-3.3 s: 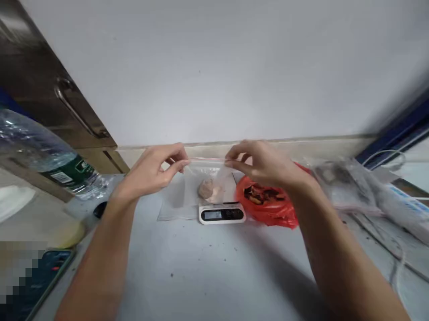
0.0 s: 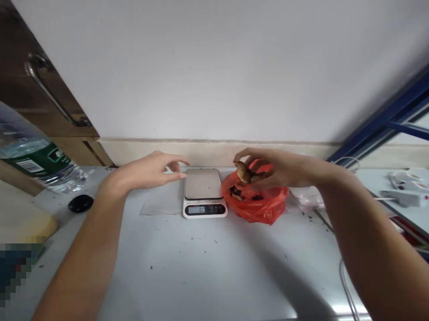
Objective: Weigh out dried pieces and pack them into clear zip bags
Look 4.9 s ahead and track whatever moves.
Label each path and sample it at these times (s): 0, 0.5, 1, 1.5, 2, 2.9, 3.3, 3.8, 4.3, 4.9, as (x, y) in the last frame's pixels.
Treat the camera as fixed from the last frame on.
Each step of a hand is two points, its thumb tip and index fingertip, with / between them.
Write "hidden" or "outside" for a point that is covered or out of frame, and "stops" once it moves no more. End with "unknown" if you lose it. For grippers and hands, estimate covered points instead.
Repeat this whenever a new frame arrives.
clear zip bag: (162, 201) (162, 201) (162, 201) (162, 201) (162, 201) (162, 201) (162, 201) (162, 201) (165, 205) (165, 172)
handful of dried brown slices: (244, 173) (201, 183) stops
small bunch of dried brown pieces: hidden hidden hidden hidden (240, 177) (212, 169) (212, 177) stops
left hand: (185, 175)/(190, 167) (168, 181)/(173, 171) (174, 185)/(179, 173) (176, 183)/(177, 173) (177, 184)/(180, 173) (176, 186)/(180, 174) (177, 187)/(182, 174) (175, 181)/(180, 174) (164, 220)/(170, 207) (170, 171)/(173, 167)
right hand: (249, 184)/(230, 169) (214, 188)/(194, 177) (219, 175)/(207, 170) (245, 175)/(238, 175) (240, 186)/(235, 185) (214, 183)/(205, 175) (210, 178)/(202, 179) (209, 173)/(204, 179) (216, 161)/(212, 158) (228, 166)/(218, 159)

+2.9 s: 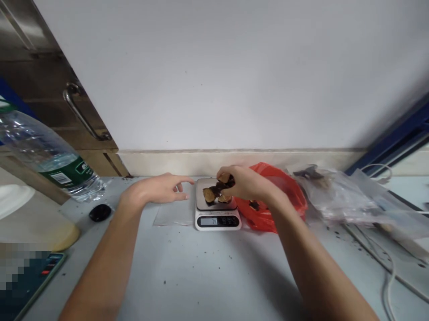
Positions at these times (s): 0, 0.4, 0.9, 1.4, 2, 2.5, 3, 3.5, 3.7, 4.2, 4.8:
clear zip bag: (174, 212) (174, 212) (174, 212) (178, 215) (178, 182) (190, 178) (202, 178) (182, 189) (185, 191) (186, 193) (190, 193)
small bunch of dried brown pieces: (225, 179) (224, 187) (223, 188) (225, 189) (225, 189) (225, 189) (224, 188) (224, 188) (225, 189) (223, 189) (218, 188)
left hand: (189, 196)/(192, 183) (190, 196)/(193, 184) (188, 191)/(192, 184) (178, 231)/(182, 216) (183, 181)/(186, 177) (199, 171)/(187, 159) (218, 198)/(211, 147) (194, 202)/(196, 181) (197, 205)/(200, 185) (200, 205)/(203, 190) (206, 209)/(208, 190)
right hand: (227, 193)/(217, 185) (222, 187)/(214, 189) (221, 182)/(216, 189) (228, 171)/(223, 167) (241, 175)/(231, 168) (202, 168)/(201, 171) (201, 171)/(203, 173) (229, 201)/(217, 190) (229, 200)/(218, 195) (225, 193)/(217, 190) (220, 196)/(211, 199)

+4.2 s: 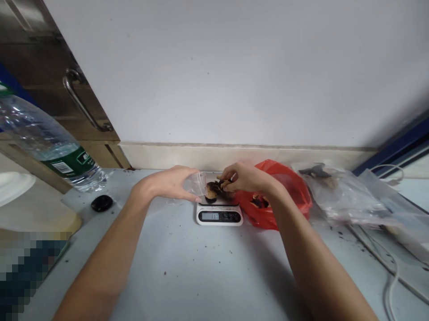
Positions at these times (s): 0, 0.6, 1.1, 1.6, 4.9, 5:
clear zip bag: (188, 186) (192, 187) (180, 183) (185, 189) (177, 192) (177, 192)
handful of dried brown slices: (214, 192) (214, 192) (214, 191) (214, 191) hidden (194, 193)
small bunch of dried brown pieces: (225, 185) (221, 183) (163, 199) (167, 203) hidden hidden
left hand: (202, 200)/(205, 184) (208, 204)/(210, 184) (195, 193)/(198, 172) (201, 202)/(206, 182) (187, 206)/(196, 189) (187, 204)/(195, 188)
right hand: (228, 189)/(219, 185) (223, 192)/(213, 194) (220, 196)/(211, 179) (227, 190)/(215, 185) (206, 200)/(190, 201) (206, 197)/(188, 194)

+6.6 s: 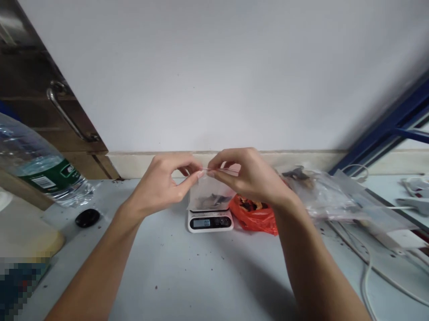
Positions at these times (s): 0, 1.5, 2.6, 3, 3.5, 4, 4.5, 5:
clear zip bag: (213, 190) (332, 152) (318, 188) stops
handful of dried brown slices: (217, 200) (307, 148) hidden hidden hidden hidden hidden hidden
left hand: (201, 172)/(204, 178) (248, 189)/(256, 184) (203, 205)/(207, 201) (201, 204)/(205, 203) (202, 206)/(208, 205) (205, 210)/(211, 207) (206, 211)/(212, 207) (210, 212)/(215, 208)
right hand: (208, 173)/(207, 179) (338, 158)/(312, 155) (250, 190)/(246, 202) (266, 197)/(250, 192) (271, 197)/(257, 184) (275, 194)/(265, 189) (272, 193)/(264, 200) (298, 192)/(294, 178)

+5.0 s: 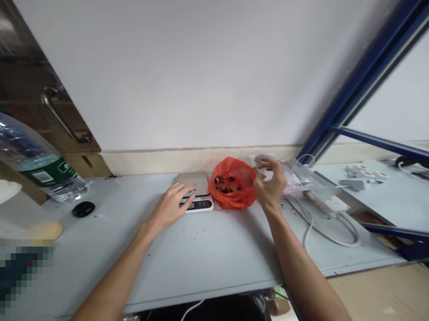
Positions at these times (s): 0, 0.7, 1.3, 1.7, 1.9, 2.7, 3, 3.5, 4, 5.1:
clear zip bag: (276, 171) (276, 170) (206, 189) (192, 195) (191, 197) (195, 203) (197, 206) (185, 192) (198, 207) (227, 168)
handful of dried brown slices: hidden hidden (199, 188) (178, 198) (177, 198) hidden hidden hidden hidden (214, 166)
left hand: (193, 194)/(197, 193) (199, 197)/(202, 194) (189, 187)/(186, 170) (174, 175)/(169, 179) (171, 176)/(169, 176) (203, 203)/(206, 209) (204, 206)/(207, 212) (193, 195)/(192, 197) (205, 209)/(207, 212) (210, 159)/(207, 158)
right hand: (260, 175)/(256, 164) (268, 168)/(271, 166) (214, 187)/(223, 198) (211, 193)/(214, 199) (206, 205)/(216, 209) (203, 201)/(209, 198) (203, 205)/(213, 195) (220, 195)/(224, 189) (209, 203)/(215, 194) (231, 183)/(232, 165)

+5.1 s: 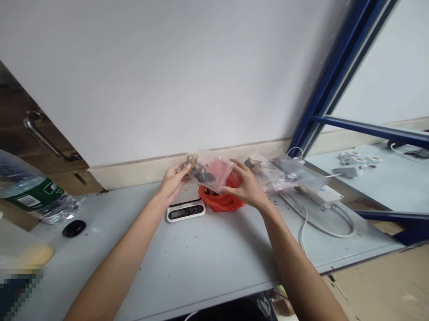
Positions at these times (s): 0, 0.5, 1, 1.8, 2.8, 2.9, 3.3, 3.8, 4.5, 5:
clear zip bag with dried pieces: (264, 172) (264, 172) (264, 172) (264, 172) (264, 172) (264, 172) (266, 167) (200, 198) (189, 195) (190, 194)
clear zip bag: (211, 172) (219, 159) (213, 157) (130, 180) (140, 215) stops
handful of dried brown slices: (200, 171) (210, 169) hidden hidden hidden hidden hidden hidden hidden hidden
left hand: (195, 165)/(193, 164) (211, 148)/(212, 150) (203, 141)/(209, 143) (131, 190)/(131, 188) (165, 196)/(171, 192) (182, 194)/(190, 192) (209, 205)/(217, 202) (182, 188)/(185, 188) (200, 205)/(202, 208) (183, 196)/(186, 199)
right hand: (218, 187)/(219, 167) (241, 168)/(241, 173) (226, 173)/(234, 168) (154, 181)/(147, 182) (244, 164)/(241, 161) (261, 162)/(260, 158) (267, 160)/(267, 162) (205, 187)/(211, 184) (195, 200)/(208, 206) (203, 199)/(214, 202)

